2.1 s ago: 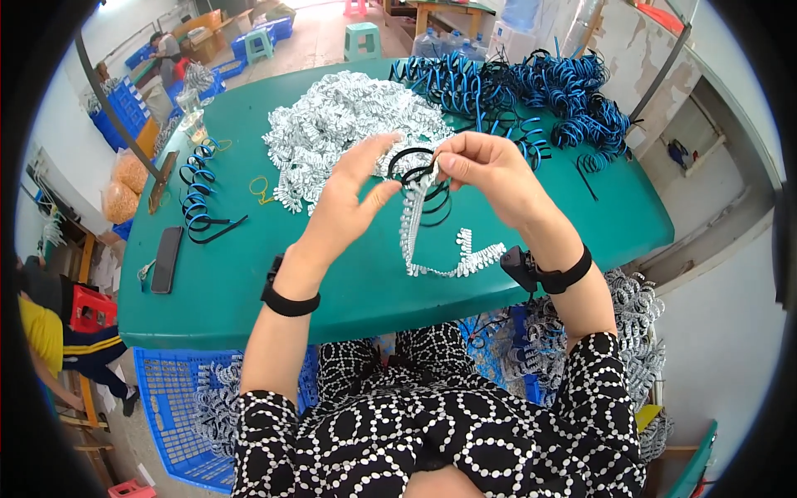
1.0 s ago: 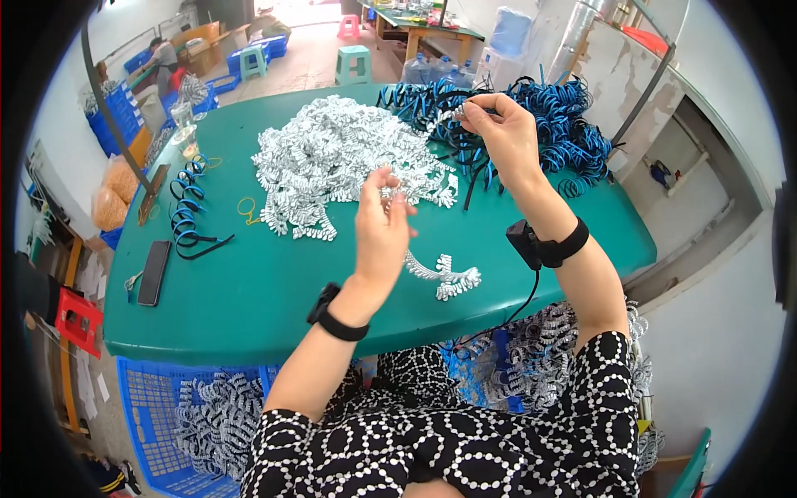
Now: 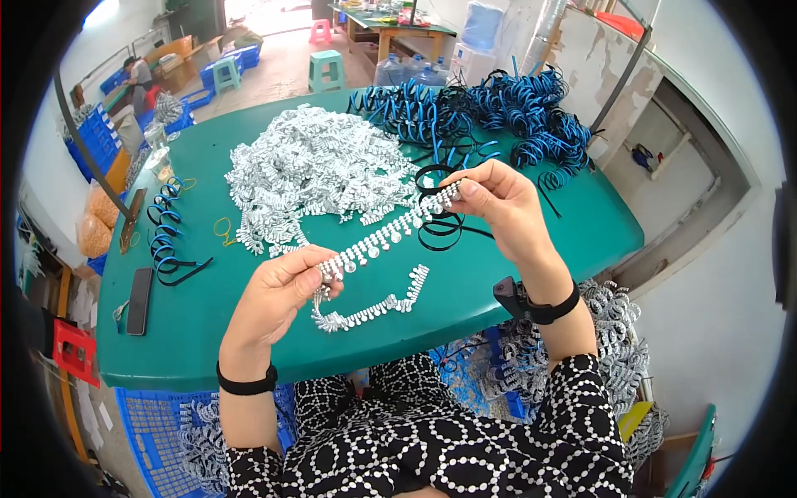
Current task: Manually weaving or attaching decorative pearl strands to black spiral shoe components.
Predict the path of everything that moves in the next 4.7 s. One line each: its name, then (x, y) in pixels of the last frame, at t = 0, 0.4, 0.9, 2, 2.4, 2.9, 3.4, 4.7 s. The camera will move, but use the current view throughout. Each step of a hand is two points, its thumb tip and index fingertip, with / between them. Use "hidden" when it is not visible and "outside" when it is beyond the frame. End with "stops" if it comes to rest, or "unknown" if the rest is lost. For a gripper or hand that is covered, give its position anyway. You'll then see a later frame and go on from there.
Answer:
black spiral strap: (440, 209) (440, 224) (444, 243) (427, 257) (420, 265) (412, 277) (405, 284) (427, 292)
white pearl strand: (339, 265) (346, 271) (377, 305) (363, 236) (372, 236) (377, 245) (374, 255) (403, 255)
left hand: (320, 273)/(336, 258) (336, 278)/(340, 274) (364, 306)/(366, 298) (346, 233)/(349, 225) (360, 230)/(361, 223) (367, 240)/(371, 231) (366, 250)/(366, 243) (406, 248)/(415, 252)
right hand: (465, 181)/(460, 181) (472, 195)/(467, 196) (503, 216)/(495, 216) (506, 233)/(493, 234) (495, 243)/(481, 247) (475, 254)/(463, 260) (461, 262)/(448, 268) (457, 212)/(454, 214)

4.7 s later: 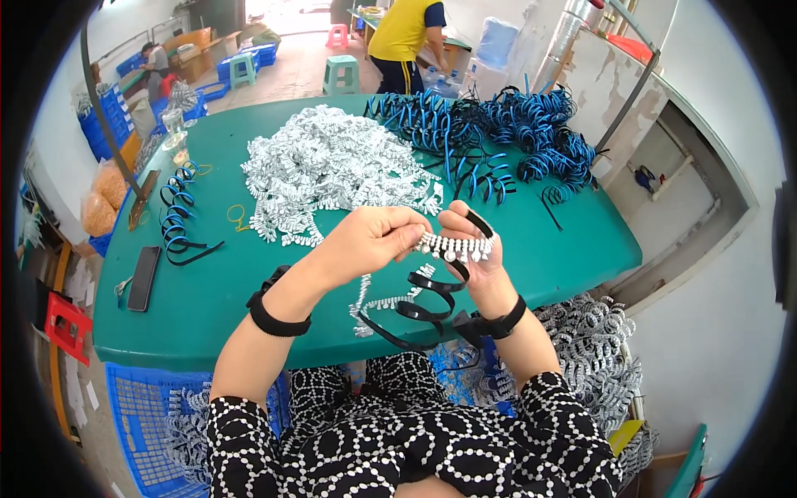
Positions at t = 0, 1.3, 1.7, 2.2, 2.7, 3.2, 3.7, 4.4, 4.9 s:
black spiral strap: (436, 284) (405, 267) (421, 186) (424, 106) (473, 101) (523, 140) (598, 103) (587, 190) hidden
white pearl strand: (417, 247) (339, 305) (383, 266) (370, 199) (357, 219) (356, 239) (410, 239) (485, 259) (491, 284)
left hand: (421, 238)/(429, 244) (394, 246)/(400, 235) (371, 233)/(390, 213) (366, 216)/(343, 184) (327, 246)/(354, 220) (283, 268)/(304, 259) (330, 332)/(348, 320) (448, 317)/(449, 285) (487, 344)/(505, 329)
right hand: (469, 211)/(466, 213) (424, 238)/(424, 242) (425, 182)/(442, 180) (412, 54)/(436, 52) (496, 31)/(508, 42) (528, 100)/(532, 101) (621, 53)/(616, 51) (620, 100)/(626, 115) unknown

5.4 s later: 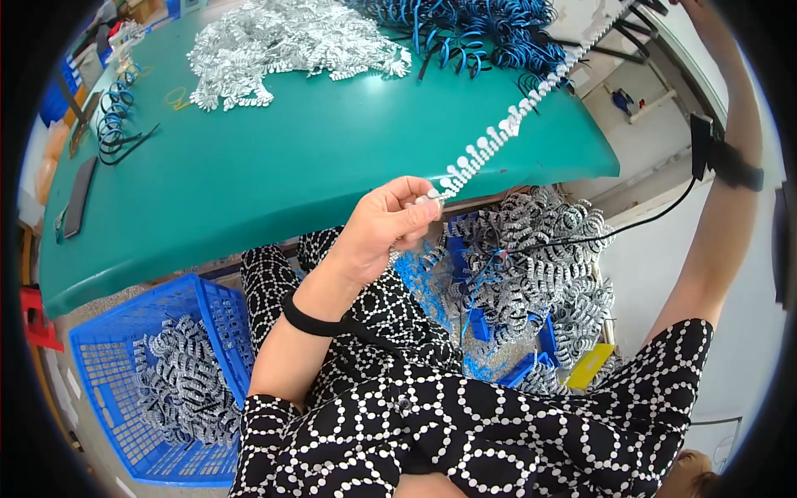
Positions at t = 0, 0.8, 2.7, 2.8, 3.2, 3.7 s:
black spiral strap: hidden (608, 53) (619, 65) (619, 65) (624, 60) (611, 60)
white pearl strand: (501, 132) (491, 163) (509, 129) (512, 128) (502, 143) (462, 141)
left hand: (434, 202)/(439, 195) (414, 218)/(429, 202) (421, 187)/(428, 178) (417, 185)/(422, 174) (408, 229)/(435, 236) (372, 220)/(375, 190)

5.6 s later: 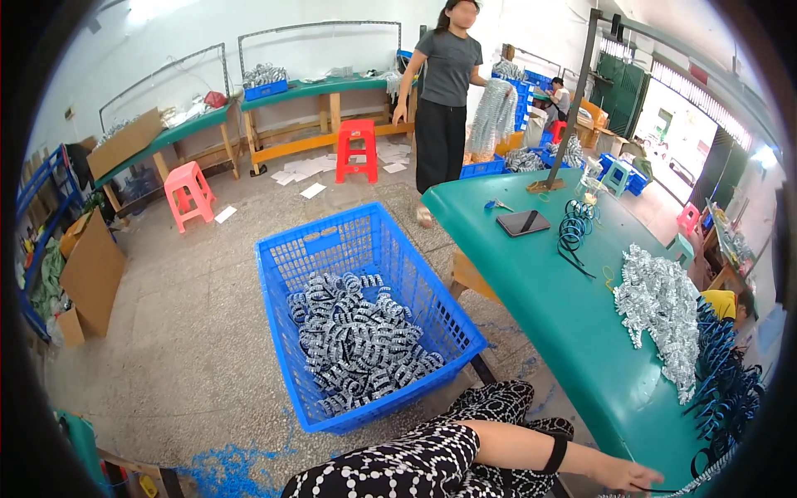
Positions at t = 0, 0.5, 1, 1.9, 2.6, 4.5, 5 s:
white pearl strand: (691, 483) (681, 489) (667, 437) (600, 445) (597, 444) outside (662, 495)
left hand: (641, 484)/(653, 485) outside (622, 426)/(614, 437) (524, 396)/(531, 395) (487, 406)/(481, 410) (592, 477)/(609, 474) (653, 489)/(658, 494)

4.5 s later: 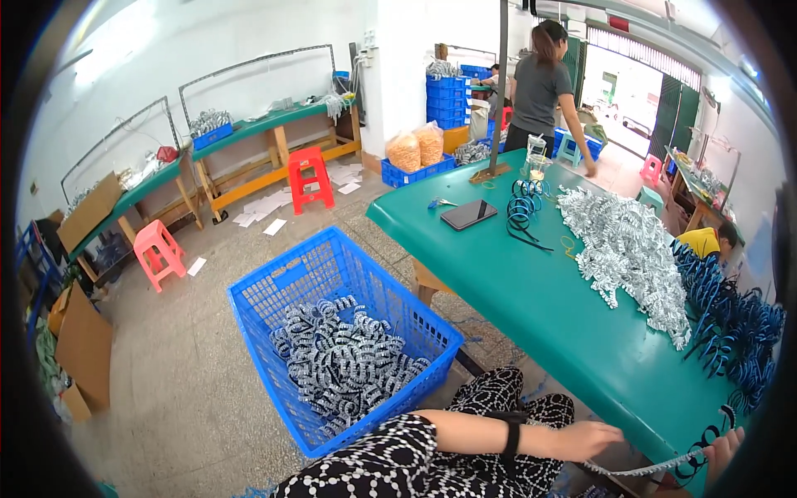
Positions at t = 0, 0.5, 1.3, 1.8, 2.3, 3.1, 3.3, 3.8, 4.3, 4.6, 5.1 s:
black spiral strap: hidden hidden (695, 437) (710, 457) hidden (725, 357) (718, 351) (712, 382) (699, 383) (695, 375) (685, 386)
white pearl strand: (629, 471) (681, 450) (645, 456) (663, 471) (696, 466) (665, 356) (670, 361) (698, 385) (686, 387) (682, 397) (667, 365)
left hand: (601, 447)/(619, 439) (668, 446)/(677, 449) (621, 457)/(620, 467) (616, 464)/(616, 479) (672, 434)/(669, 461) (622, 332)/(626, 345) (641, 352)/(646, 352) (693, 382)/(693, 390) (683, 375)/(680, 381) (682, 383)/(681, 391) (660, 348)/(656, 352)

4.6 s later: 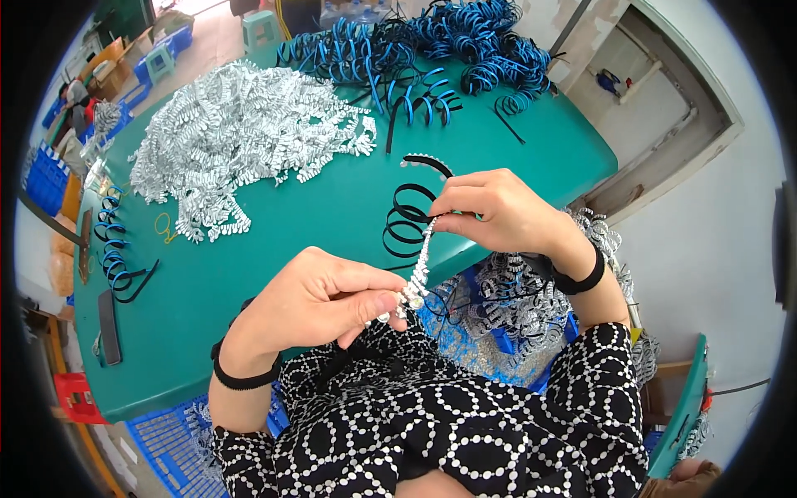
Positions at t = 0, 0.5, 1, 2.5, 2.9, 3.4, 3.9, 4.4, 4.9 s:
black spiral strap: (412, 212) (411, 237) (408, 239) (401, 258) (394, 229) (409, 215) (443, 232) (448, 262) (447, 246)
white pearl strand: (417, 280) (354, 258) (358, 263) (386, 269) (382, 220) (382, 254) (413, 257) (433, 282) (442, 249)
left hand: (392, 301)/(406, 297) (321, 259)/(323, 258) (323, 266)/(323, 260) (373, 256)/(389, 249) (376, 218)/(384, 218) (377, 224)/(384, 206) (372, 271)/(373, 267) (381, 264)/(397, 241) (415, 253)/(424, 267)
right hand: (444, 227)/(439, 215) (437, 250)/(436, 235) (441, 247)/(439, 237) (452, 253)/(438, 258) (426, 187)/(412, 185) (430, 210)/(420, 202) (484, 242)/(474, 231) (500, 268)/(489, 265) (446, 205)/(430, 199)

